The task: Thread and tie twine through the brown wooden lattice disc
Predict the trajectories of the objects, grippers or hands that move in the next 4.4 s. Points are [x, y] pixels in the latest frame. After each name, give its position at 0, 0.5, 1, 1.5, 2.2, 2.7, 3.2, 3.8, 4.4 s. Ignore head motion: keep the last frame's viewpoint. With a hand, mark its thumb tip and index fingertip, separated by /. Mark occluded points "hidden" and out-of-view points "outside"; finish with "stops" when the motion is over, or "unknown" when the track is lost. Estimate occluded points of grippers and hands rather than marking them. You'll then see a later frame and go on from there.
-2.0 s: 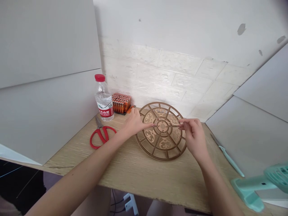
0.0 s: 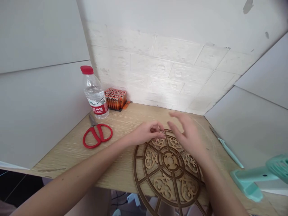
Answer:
brown wooden lattice disc: [171, 161] [170, 162] [170, 161] [163, 156] [162, 141] [165, 139] [166, 138] [166, 137] [168, 136]
piece of twine: [173, 127] [161, 129] [157, 130] [160, 130] [160, 128] [164, 126] [170, 127] stops
left hand: [165, 136]/[164, 132] [163, 135]/[160, 128] [149, 132]/[143, 130] [146, 129]/[142, 130] [152, 113]/[155, 115] [151, 117]/[156, 120] [152, 117]/[155, 118] [153, 121]/[156, 108] [152, 126]/[155, 109]
right hand: [170, 124]/[168, 116] [160, 132]/[164, 142] [161, 130]/[164, 139] [163, 130]/[162, 137] [162, 130]/[158, 130] [166, 130]/[165, 132] [163, 129]/[162, 130] stops

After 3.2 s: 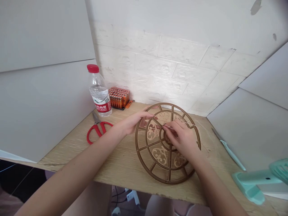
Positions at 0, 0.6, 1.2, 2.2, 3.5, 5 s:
left hand: [155, 117]/[158, 118] [156, 120]/[159, 107] [155, 125]/[158, 109] [155, 123]/[161, 115] [155, 123]/[162, 117] [156, 123]/[162, 116]

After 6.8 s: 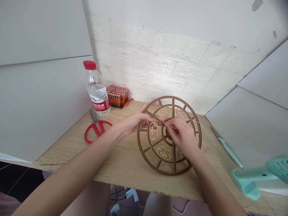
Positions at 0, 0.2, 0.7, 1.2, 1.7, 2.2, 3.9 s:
brown wooden lattice disc: [171, 131] [171, 131] [171, 130] [172, 130] [171, 130] [171, 130] [161, 127]
left hand: [155, 121]/[160, 106] [156, 123]/[162, 108] [156, 122]/[164, 115] [156, 122]/[163, 111] [157, 122]/[165, 115] [156, 122]/[163, 110] [149, 116]/[148, 113]

